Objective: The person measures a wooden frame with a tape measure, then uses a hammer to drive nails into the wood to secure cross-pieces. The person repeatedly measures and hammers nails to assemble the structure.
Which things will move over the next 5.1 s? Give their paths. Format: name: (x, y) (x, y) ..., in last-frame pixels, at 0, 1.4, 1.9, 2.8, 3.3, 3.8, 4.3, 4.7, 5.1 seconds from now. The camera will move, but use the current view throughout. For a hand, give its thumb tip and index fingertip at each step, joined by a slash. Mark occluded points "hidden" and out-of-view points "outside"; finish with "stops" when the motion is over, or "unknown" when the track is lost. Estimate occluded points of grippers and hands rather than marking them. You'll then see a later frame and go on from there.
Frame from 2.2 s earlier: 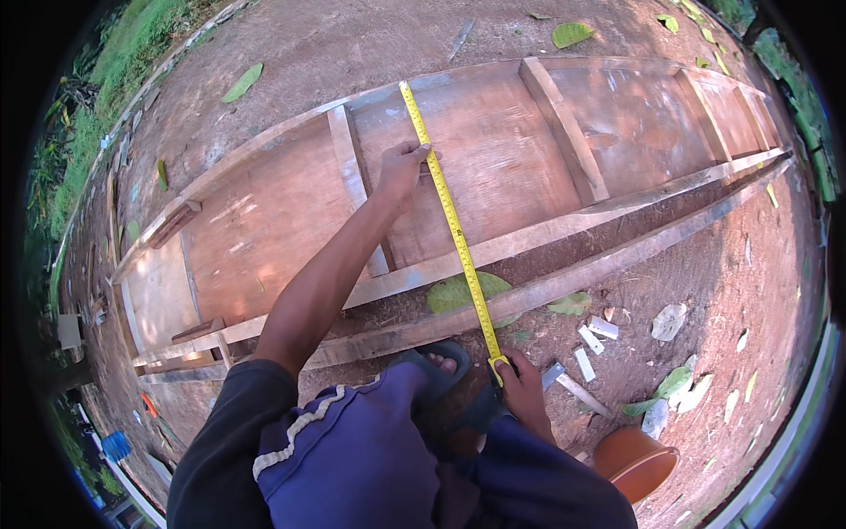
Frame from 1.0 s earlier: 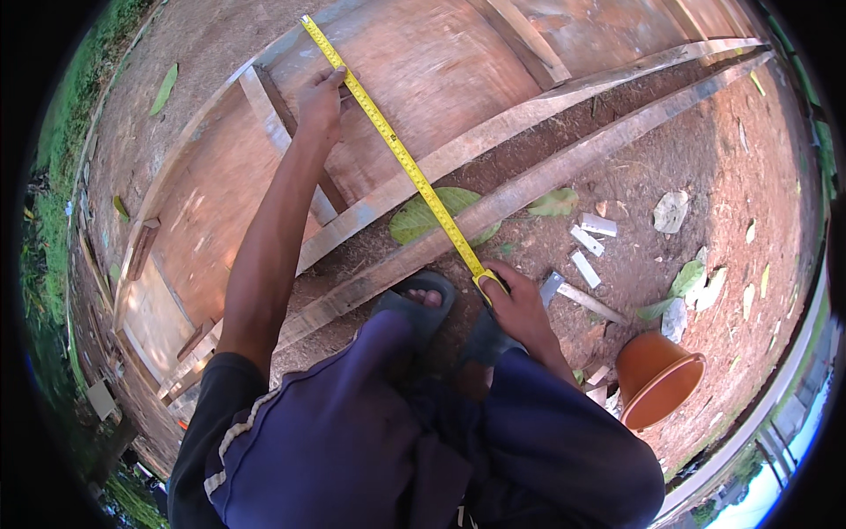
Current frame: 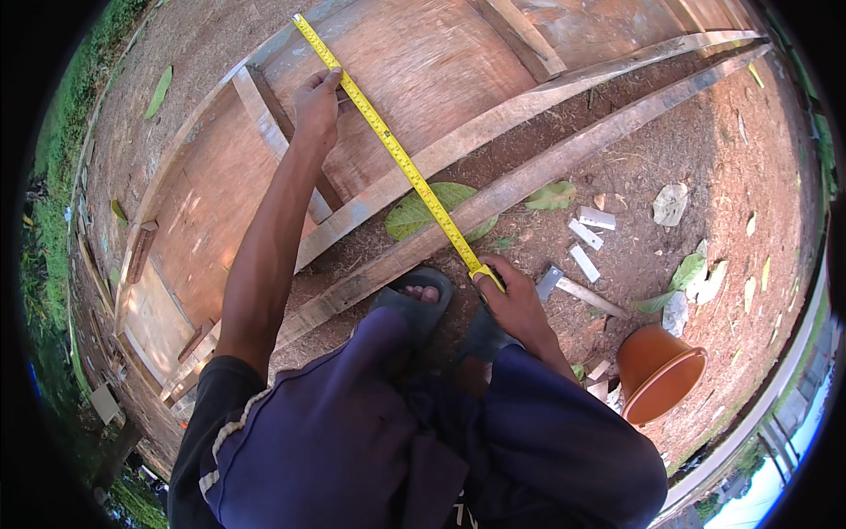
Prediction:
left hand: (339, 68)/(345, 73) (341, 69)/(349, 75) (342, 71)/(350, 77) (357, 66)/(364, 77) (356, 75)/(362, 81) (357, 82)/(362, 87) (372, 93)/(375, 96) (414, 128)/(429, 137) (474, 228)/(478, 237)
right hand: (478, 276)/(480, 260) (470, 291)/(479, 262) (469, 291)/(478, 264) (473, 291)/(480, 266) (465, 293)/(476, 264) (463, 292)/(475, 261) (462, 289)/(477, 257) (464, 294)/(478, 262) (469, 291)/(481, 260)

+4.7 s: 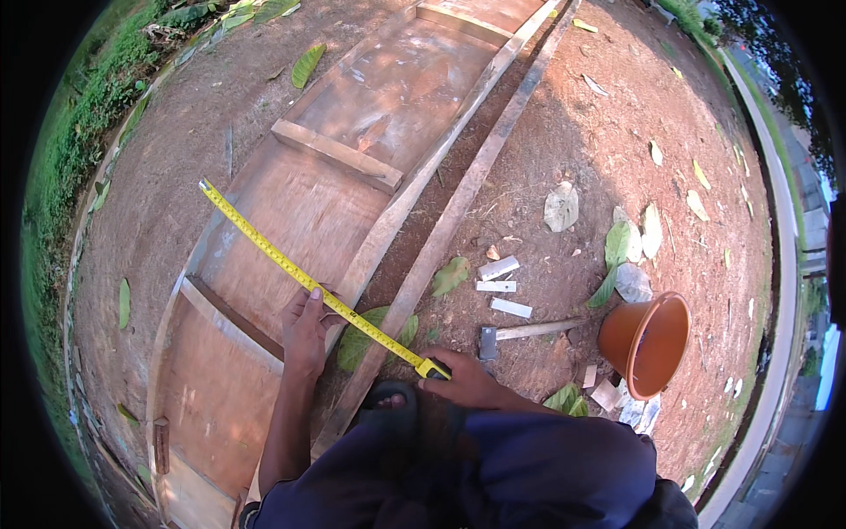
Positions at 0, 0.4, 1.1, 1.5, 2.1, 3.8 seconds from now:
yellow and black tape measure: (435, 370) (434, 369) (432, 368) (393, 386) (397, 389) (498, 340)
left hand: (315, 288)/(329, 288) (397, 336)/(407, 340) (399, 342)/(410, 348) (371, 342)/(392, 355) (382, 342)/(397, 358) (533, 322)/(524, 320)
right hand: (420, 387)/(421, 358) (421, 383)/(419, 355) (419, 384)/(418, 353) (434, 371)/(433, 356) (510, 311)/(510, 295) (494, 355)/(489, 339)

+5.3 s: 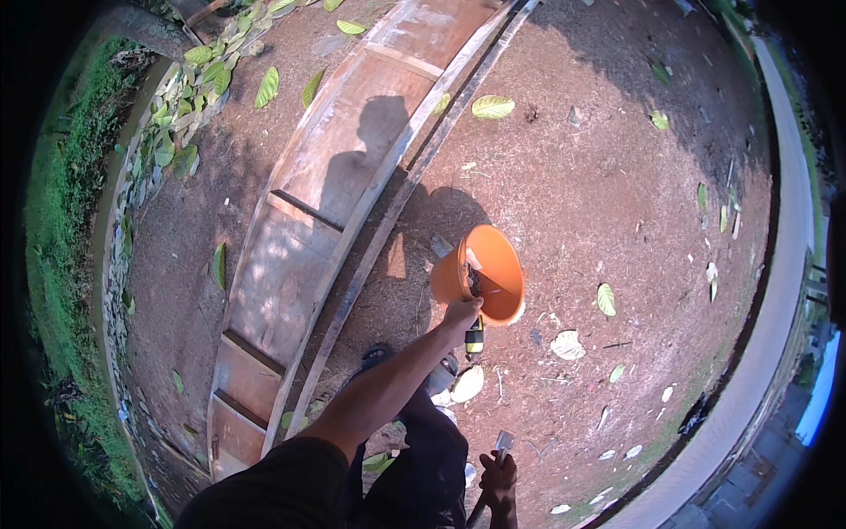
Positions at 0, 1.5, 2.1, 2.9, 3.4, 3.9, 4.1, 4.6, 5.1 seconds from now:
yellow and black tape measure: (473, 337) (548, 202) (522, 243) (461, 151) (510, 201) (496, 188) (499, 190) (500, 189) (496, 179)
hatchet-style hammer with wooden handle: (493, 473) (540, 165) stops
orange bucket of nails: (481, 276) (566, 102) stops
left hand: (483, 296)/(481, 304) (533, 194)/(538, 200) (419, 194)/(420, 206) (468, 327)/(468, 323) (443, 239)/(437, 240) (436, 177)/(402, 141) (431, 175)/(404, 140) stops
right hand: (481, 457)/(491, 455) (537, 195)/(532, 197) (527, 260)/(527, 263) (449, 148)/(456, 155) (501, 199)/(501, 203) (492, 189)/(491, 193) (495, 191)/(495, 194) (495, 190)/(495, 191) (491, 184)/(496, 182)

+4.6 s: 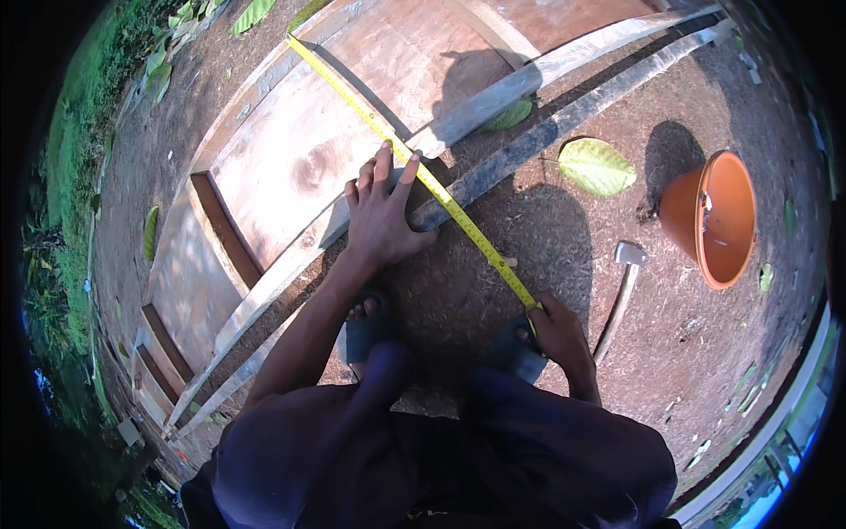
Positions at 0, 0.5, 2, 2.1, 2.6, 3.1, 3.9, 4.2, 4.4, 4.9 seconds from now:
yellow and black tape measure: (538, 319) (539, 308) (514, 247) stops
small wooden strip with a nail: hidden hidden (693, 194) (703, 194) (643, 245) (548, 262) (429, 290) (346, 235) stops
small metal nail: hidden hidden hidden hidden hidden hidden hidden (713, 165) (564, 145) (402, 270)
left hand: (427, 232)/(418, 155) (426, 234)/(416, 158) (420, 233)/(390, 155) (428, 231)/(402, 153) (581, 245)/(586, 218) (538, 255)/(542, 251) (426, 281)/(421, 267) (342, 230)/(338, 224) (350, 223)/(343, 223) (403, 278)/(403, 262)
right hand: (531, 313)/(530, 306) (526, 310)/(538, 301) (690, 203)/(689, 195) (701, 199)/(696, 193) (639, 254)/(638, 216) (673, 224)/(668, 223) (723, 195)/(723, 196) (715, 166)/(721, 155) (568, 150)/(567, 135) (404, 270)/(403, 263)

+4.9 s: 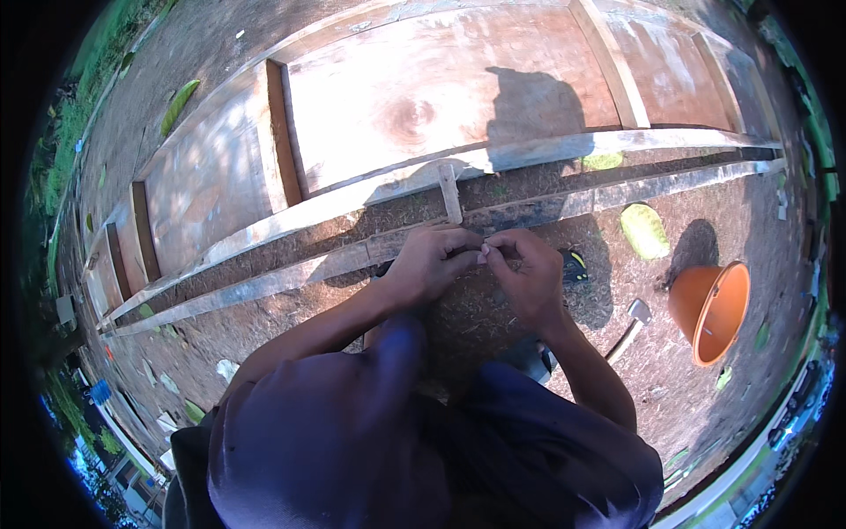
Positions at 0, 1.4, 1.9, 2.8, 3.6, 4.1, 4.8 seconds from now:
hatchet-style hammer with wooden handle: (625, 337) (622, 344) (621, 343) (486, 198) (476, 196) (517, 213) (479, 210)
small metal nail: (482, 250) (437, 159) (439, 163) (445, 170) stops
left hand: (480, 258)/(481, 243) (431, 162)/(428, 167) (433, 165)/(435, 168) (439, 177)/(439, 170) (439, 179)/(442, 171) (436, 197)/(425, 194) (453, 199)/(450, 214)
right hand: (487, 251)/(489, 244) (602, 340)/(621, 341) (611, 340)/(626, 346) (503, 240)/(500, 211) (493, 238)/(495, 214) (516, 249)/(515, 237) (486, 259)/(493, 233)

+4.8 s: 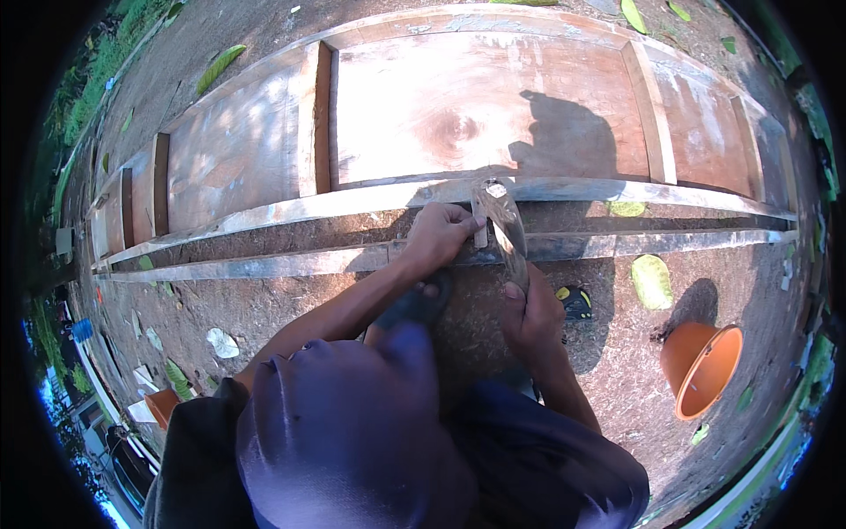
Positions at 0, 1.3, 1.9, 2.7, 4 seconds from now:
hatchet-style hammer with wooden handle: (509, 238) (508, 230) (524, 243) (649, 280) (515, 227)
small wooden strip with a nail: (478, 220) (481, 219) (485, 219) (472, 241) (472, 241)
left hand: (481, 220)/(475, 233) (485, 216)/(478, 229) (489, 221)/(481, 229) (430, 219)/(439, 231) (387, 146)/(380, 161)
right hand: (505, 285)/(516, 262) (503, 265)/(516, 258) (503, 279)/(516, 277) (605, 304)/(590, 284) (504, 269)/(518, 276)

